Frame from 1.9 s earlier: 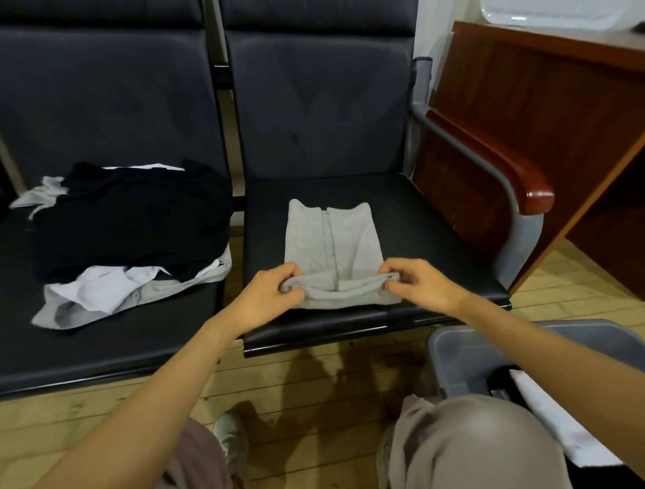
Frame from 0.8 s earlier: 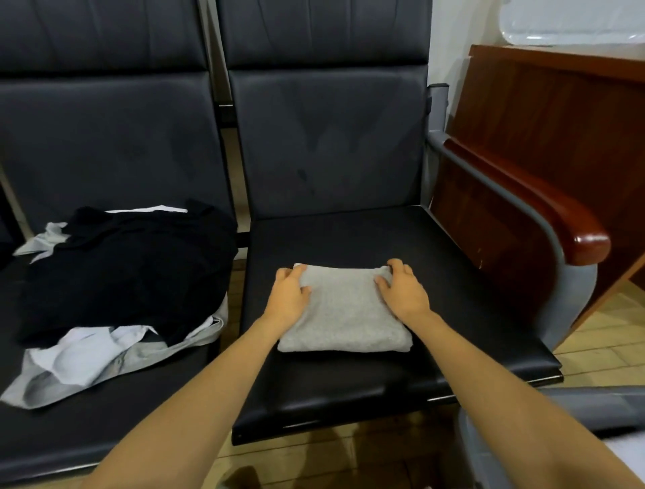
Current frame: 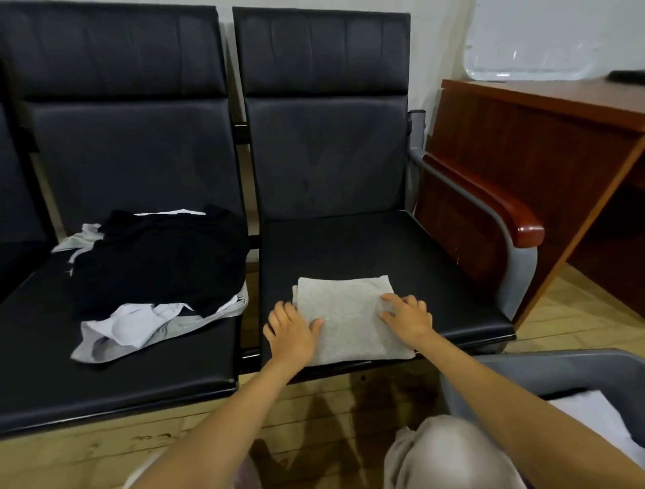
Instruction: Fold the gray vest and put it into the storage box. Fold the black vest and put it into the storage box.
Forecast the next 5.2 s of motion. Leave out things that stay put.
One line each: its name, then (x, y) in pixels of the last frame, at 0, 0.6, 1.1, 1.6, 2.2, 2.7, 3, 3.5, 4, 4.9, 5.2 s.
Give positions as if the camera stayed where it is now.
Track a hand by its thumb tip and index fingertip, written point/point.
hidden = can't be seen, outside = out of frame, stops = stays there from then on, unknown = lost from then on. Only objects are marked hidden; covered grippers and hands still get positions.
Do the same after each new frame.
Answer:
gray vest: (349, 319) (468, 337) (576, 463) (594, 446) (585, 455) (585, 451) (588, 428) stops
black vest: (159, 260) (159, 260) (159, 260) (159, 260) (159, 260) (159, 260) (159, 260) (159, 260) (159, 260) (211, 262) (285, 279)
left hand: (317, 316)/(289, 300) (468, 307)/(469, 283) (572, 410)/(591, 414) (587, 401)/(601, 392) (581, 449)/(581, 425) (576, 452)/(571, 437) (556, 423)/(548, 411) (318, 303)/(316, 289) (156, 318)/(154, 312) (209, 280)/(210, 275) (336, 300)/(343, 280)
right hand: (381, 309)/(385, 295) (545, 333)/(529, 318) outside outside outside outside (605, 431)/(603, 411) (353, 295)/(344, 272) (190, 289)/(182, 265) (269, 256)/(275, 255) (381, 267)/(357, 260)

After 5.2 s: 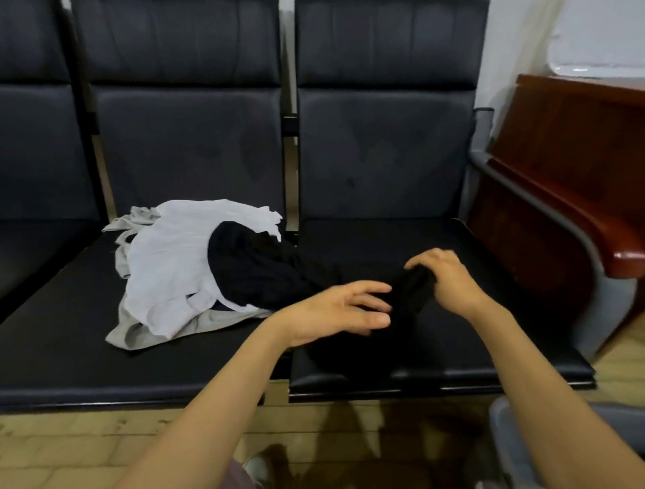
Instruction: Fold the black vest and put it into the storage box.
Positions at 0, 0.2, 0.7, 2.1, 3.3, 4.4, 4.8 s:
black vest: (322, 282) (357, 313) (372, 339) (351, 323) (407, 315) (399, 279) (400, 281)
left hand: (384, 318)/(393, 295) (349, 316)/(344, 295) (348, 322)/(349, 303) (305, 311)/(296, 307) (322, 224)/(325, 229) (368, 316)/(356, 293) (386, 345)/(355, 326)
right hand: (434, 282)/(406, 271) (448, 311)/(421, 298) (436, 308)/(438, 290) (353, 268)/(353, 242) (490, 168)/(487, 162) (434, 317)/(461, 302) (430, 340)/(460, 329)

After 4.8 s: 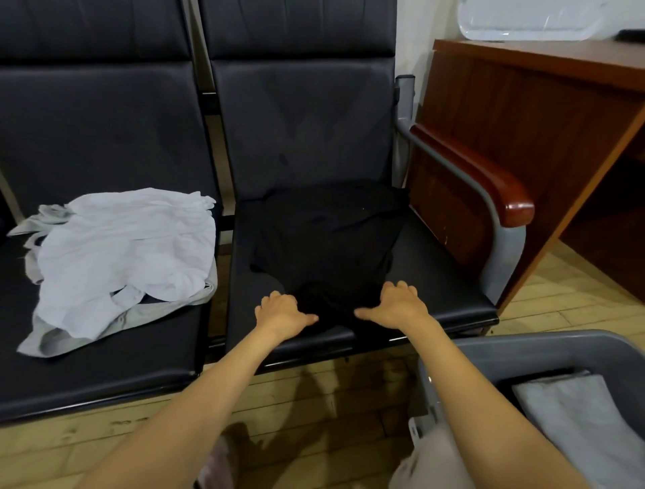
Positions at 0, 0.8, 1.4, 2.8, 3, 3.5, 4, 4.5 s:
black vest: (329, 252) (333, 283) (336, 283) (329, 297) (332, 290) (321, 283) (325, 278) (330, 288)
left hand: (317, 313)/(291, 300) (312, 311)/(287, 318) (317, 335)/(299, 321) (260, 275)/(248, 267) (269, 276)/(257, 277) (261, 288)/(257, 271) (360, 297)/(354, 293) (250, 273)/(241, 258)
right hand: (357, 302)/(386, 289) (385, 293)/(391, 303) (396, 263)/(399, 271) (379, 284)/(397, 282) (385, 268)/(393, 273) (331, 289)/(326, 286) (368, 280)/(372, 271) (447, 259)/(440, 255)

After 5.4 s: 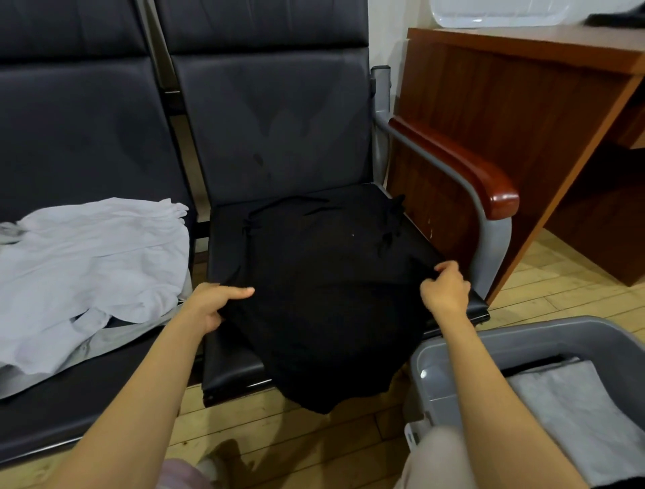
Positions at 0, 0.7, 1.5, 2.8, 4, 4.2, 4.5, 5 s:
black vest: (328, 297) (326, 300) (303, 317) (304, 325) (321, 307) (310, 271) (317, 301) (313, 302)
left hand: (259, 291)/(244, 286) (246, 278)/(254, 259) (134, 143)/(124, 106) (219, 340)/(217, 343) (165, 144)/(175, 94) (210, 219)/(212, 182) (242, 281)/(236, 268) (274, 250)/(263, 237)
right hand: (434, 280)/(438, 269) (415, 257)/(393, 255) (498, 86)/(456, 66) (390, 301)/(408, 302) (442, 128)/(428, 94) (402, 188)/(390, 164) (375, 266)/(378, 257) (325, 245)/(335, 229)

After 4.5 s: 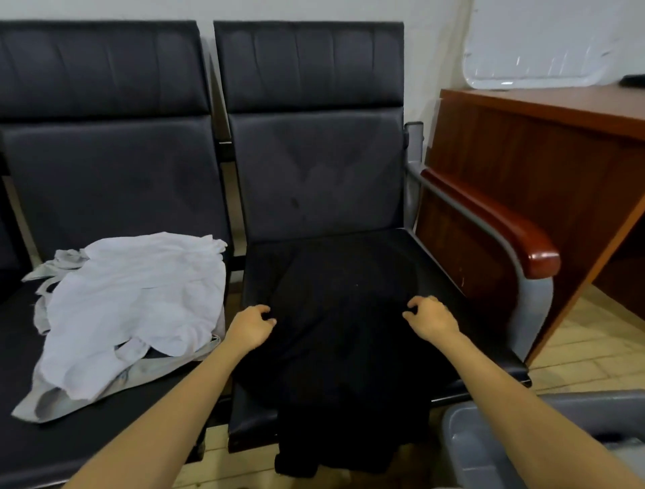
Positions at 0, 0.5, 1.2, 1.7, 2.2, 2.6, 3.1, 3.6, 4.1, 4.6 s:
black vest: (345, 348) (340, 347) (341, 326) (339, 304) (341, 303) (351, 360) (348, 379) (335, 317) (335, 323) (338, 318)
left hand: (273, 321)/(268, 307) (305, 291)/(295, 277) (320, 311)/(311, 298) (321, 288)/(321, 278) (310, 351)/(314, 342) (290, 309)/(296, 318) (273, 298)/(282, 303) (293, 236)/(294, 239) (292, 269)/(291, 255) (272, 370)/(252, 354)
right hand: (406, 316)/(409, 306) (355, 289)/(365, 274) (354, 305)/(358, 293) (348, 284)/(345, 276) (400, 362)/(387, 341) (425, 309)/(428, 317) (415, 283)/(406, 283) (362, 237)/(363, 238) (366, 255)/(366, 249) (344, 353)/(341, 335)

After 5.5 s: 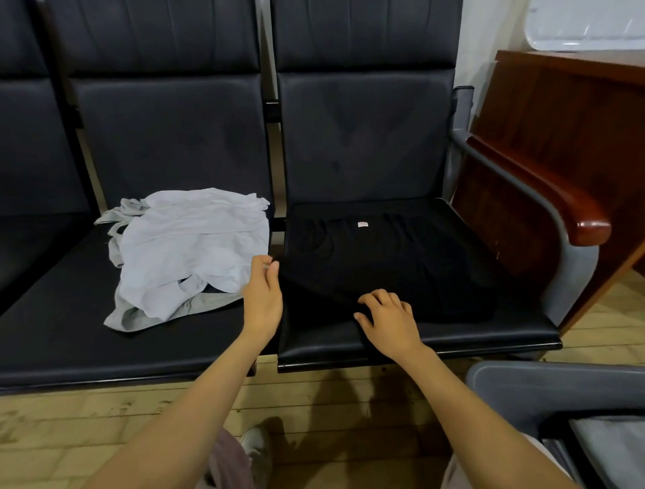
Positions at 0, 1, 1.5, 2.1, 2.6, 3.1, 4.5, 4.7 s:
black vest: (378, 270) (382, 280) (384, 282) (387, 288) (378, 286) (383, 294) (374, 292) (374, 293)
left hand: (272, 260)/(276, 266) (425, 321)/(424, 304) (428, 313)/(421, 296) (481, 343)/(479, 315) (465, 278)/(462, 293) (511, 337)/(497, 332) (420, 289)/(406, 267) (422, 288)/(407, 268)
right hand: (356, 310)/(358, 295) (483, 291)/(511, 289) (484, 249)/(487, 250) (499, 276)/(502, 286) (477, 258)/(474, 255) (496, 274)/(494, 275) (445, 227)/(440, 227) (461, 221)/(460, 212)

